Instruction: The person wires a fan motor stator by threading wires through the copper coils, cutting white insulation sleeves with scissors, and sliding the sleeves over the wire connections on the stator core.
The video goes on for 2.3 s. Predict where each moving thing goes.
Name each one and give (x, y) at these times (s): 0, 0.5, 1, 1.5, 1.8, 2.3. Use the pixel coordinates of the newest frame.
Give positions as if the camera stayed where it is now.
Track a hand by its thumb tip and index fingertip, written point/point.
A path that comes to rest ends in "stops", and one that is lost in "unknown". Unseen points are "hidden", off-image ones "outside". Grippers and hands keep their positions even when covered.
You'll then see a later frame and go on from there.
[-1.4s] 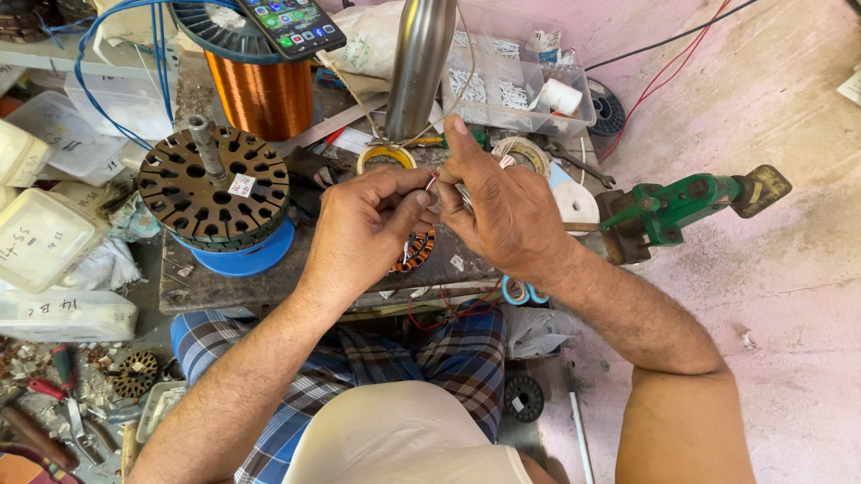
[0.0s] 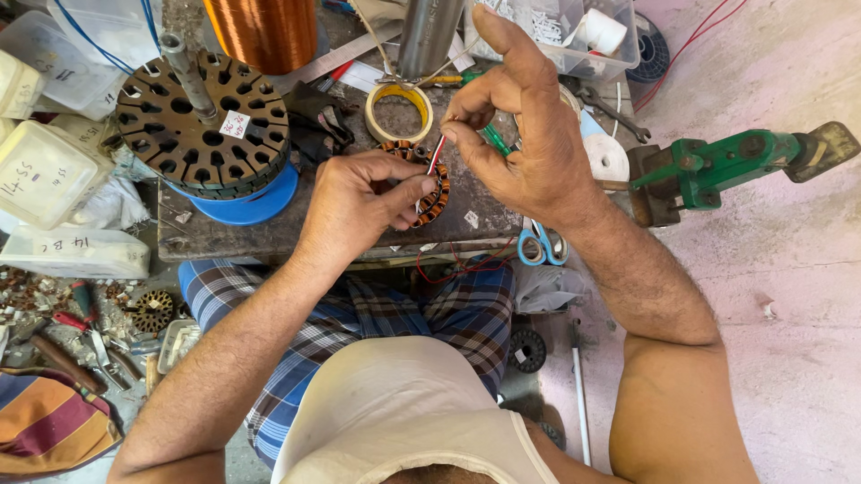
left hand: (428, 183)/(427, 178) (416, 199)/(415, 190) (423, 189)/(419, 179) (435, 174)/(432, 163) (425, 183)/(420, 176) (442, 165)/(442, 155)
right hand: (444, 129)/(494, 29) (440, 125)/(488, 32) (452, 129)/(509, 35) (454, 136)/(510, 41) (456, 133)/(514, 36) (457, 146)/(507, 52)

